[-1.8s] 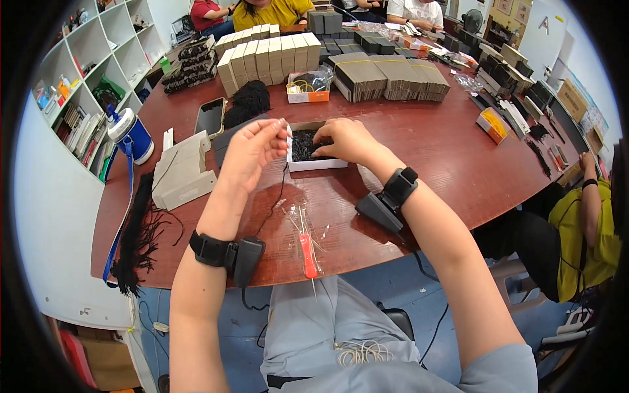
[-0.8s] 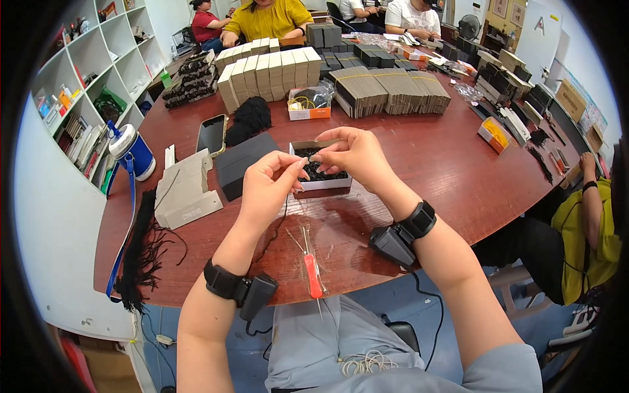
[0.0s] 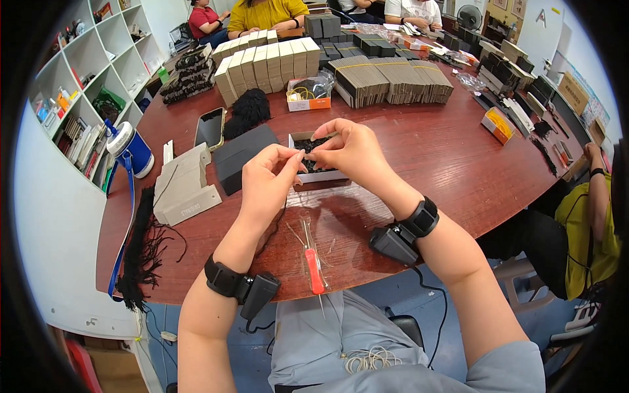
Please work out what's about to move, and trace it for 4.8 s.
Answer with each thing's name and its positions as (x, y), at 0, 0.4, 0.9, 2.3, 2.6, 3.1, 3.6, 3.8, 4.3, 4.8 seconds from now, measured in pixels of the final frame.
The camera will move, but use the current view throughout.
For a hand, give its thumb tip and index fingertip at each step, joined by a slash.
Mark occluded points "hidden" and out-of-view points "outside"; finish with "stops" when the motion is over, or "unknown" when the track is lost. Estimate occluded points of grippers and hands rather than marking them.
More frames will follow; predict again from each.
black string: (283, 211) (283, 212) (284, 210) (268, 210) (266, 190) (315, 175) (302, 184) (299, 187) (305, 187) (306, 188)
left hand: (300, 155)/(302, 156) (301, 157)/(303, 158) (300, 155)/(301, 158) (234, 122)/(234, 119) (243, 123)/(244, 118) (286, 149)/(288, 144) (288, 154)/(287, 151) (287, 154)/(287, 154) stops
right hand: (314, 153)/(318, 139) (317, 152)/(321, 138) (316, 153)/(320, 138) (277, 210)/(271, 201) (282, 244)/(282, 234) (319, 141)/(308, 141) (310, 152)/(301, 157) (309, 154)/(303, 160) (327, 136)/(311, 135) (317, 145)/(306, 144)

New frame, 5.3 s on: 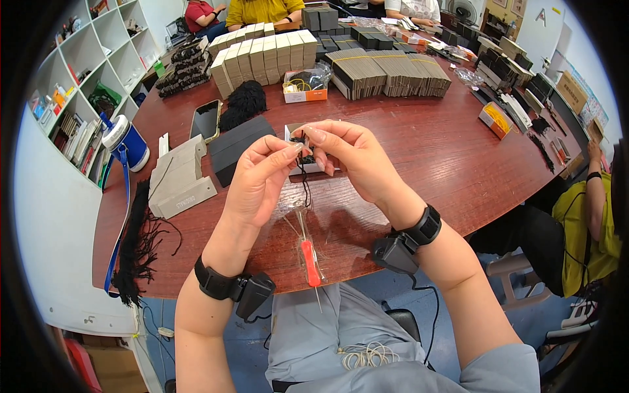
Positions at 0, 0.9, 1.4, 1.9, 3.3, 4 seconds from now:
black string: (305, 179) (281, 155) (307, 175) (320, 177) (316, 189) (282, 145)
left hand: (288, 151)/(288, 149) (298, 159)/(291, 141) (300, 176)/(298, 161) (307, 166)/(316, 167) (291, 193)/(299, 192) (270, 153)/(271, 149)
right hand: (314, 135)/(301, 136) (336, 119)/(330, 128) (308, 145)/(308, 151) (309, 149)/(294, 155) (326, 172)/(304, 182) (336, 115)/(322, 118)

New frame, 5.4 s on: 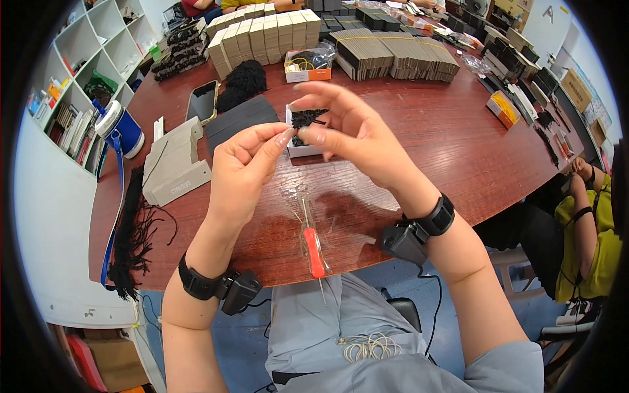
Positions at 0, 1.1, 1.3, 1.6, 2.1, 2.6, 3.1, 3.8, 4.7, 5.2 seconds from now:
black string: (300, 122) (302, 140) (297, 126) (302, 127) (283, 177) (294, 178) (284, 192) (282, 188) (273, 177) (310, 118)
left hand: (282, 137)/(292, 128) (298, 174)/(305, 121) (288, 150)/(294, 121) (290, 145)/(293, 121) (284, 137)/(295, 133) (293, 145)/(301, 140) (293, 151)/(298, 140) (288, 146)/(298, 134) (286, 140)/(287, 145) (279, 132)/(284, 131)
right hand: (310, 126)/(305, 89) (319, 118)/(305, 109) (327, 108)/(315, 99) (309, 139)/(299, 128) (320, 116)/(313, 104) (314, 128)/(310, 122) (311, 132)/(306, 130) (308, 138)/(298, 126) (311, 137)/(315, 134) (336, 112)/(337, 103)

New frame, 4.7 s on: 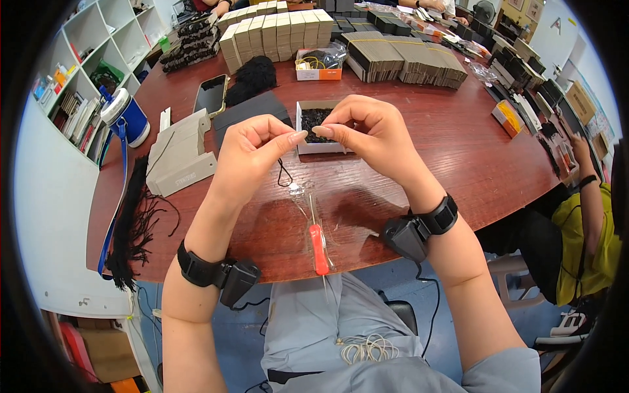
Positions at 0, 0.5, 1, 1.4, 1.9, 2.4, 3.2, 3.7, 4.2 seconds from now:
black string: (283, 171) (322, 115) (299, 159) (356, 189) (405, 199) (412, 197) stops
light grey paper tag: hidden hidden hidden hidden hidden (203, 163) (255, 135) (260, 146) (236, 209)
left hand: (298, 135)/(299, 140) (292, 127)/(296, 126) (298, 166)/(300, 154) (194, 173)/(193, 164) (199, 183)/(197, 166) (192, 183)/(192, 162) (249, 148)/(252, 123) (251, 152)/(248, 144) (247, 202)/(241, 194)
right hand: (324, 133)/(327, 131) (348, 111)/(349, 103) (306, 168)/(304, 168) (372, 191)/(377, 193) (422, 202)/(417, 205) (428, 201)/(421, 206) stops

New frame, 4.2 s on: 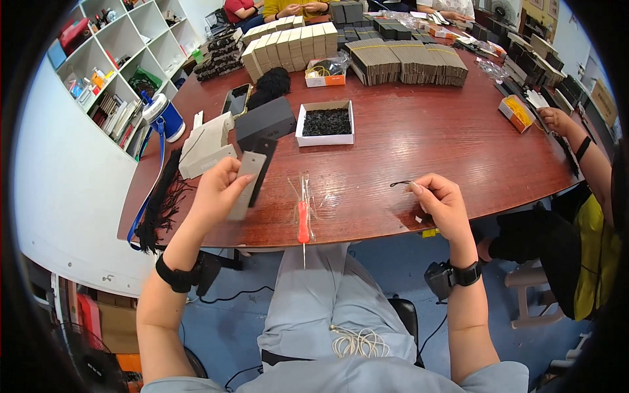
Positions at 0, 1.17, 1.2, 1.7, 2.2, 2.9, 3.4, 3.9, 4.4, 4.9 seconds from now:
black string: (401, 183) (407, 172) (406, 172) (406, 172) (407, 172) (354, 253) (323, 246) (338, 274) (330, 280) (349, 264)
light grey paper tag: (245, 185) (254, 203) (255, 203) (230, 191) (247, 220) (310, 266) (310, 250) (312, 278) (310, 285) (305, 287)
black paper tag: (264, 165) (269, 189) (268, 189) (221, 168) (256, 198) hidden hidden hidden hidden hidden
left hand: (253, 180)/(250, 174) (267, 191)/(263, 169) (266, 191)/(263, 168) (236, 177)/(230, 166) (256, 223)/(273, 215) (308, 267)/(321, 267) (308, 250)/(322, 251) (306, 285)/(306, 277) (307, 292)/(306, 285) (299, 291)/(308, 287)
right hand: (415, 185)/(410, 190) (422, 176)/(415, 182) (421, 176)/(415, 182) (421, 175)/(416, 182) (421, 177)/(414, 182) (363, 255)/(358, 250) (338, 255)/(336, 249) (341, 254)/(333, 259) (321, 265)/(315, 264) (400, 249)/(392, 258)

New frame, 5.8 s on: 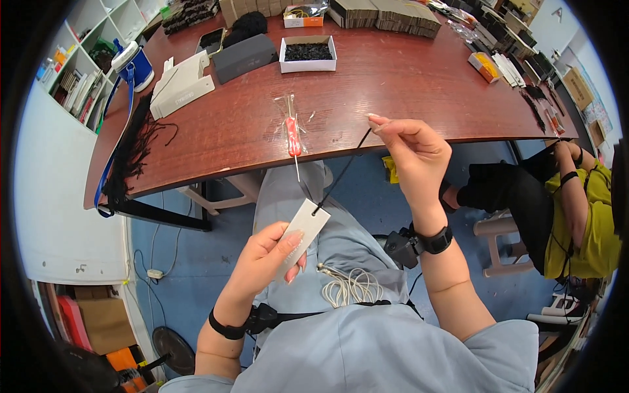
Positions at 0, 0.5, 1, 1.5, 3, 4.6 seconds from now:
black string: (344, 169) (235, 155) (350, 72) hidden hidden (450, 65)
light grey paper tag: (300, 236) (268, 191) (382, 90) (500, 118) (464, 138) (442, 74)
left hand: (295, 238)/(305, 242) (257, 200)/(265, 180) (250, 214)/(254, 200) (270, 208)/(272, 196) (257, 234)/(258, 222) (297, 248)/(299, 236)
right hand: (383, 132)/(380, 126) (293, 209)/(292, 204) (391, 93)/(395, 94) (507, 127)/(506, 130) (471, 142)/(469, 145) (449, 76)/(451, 79)

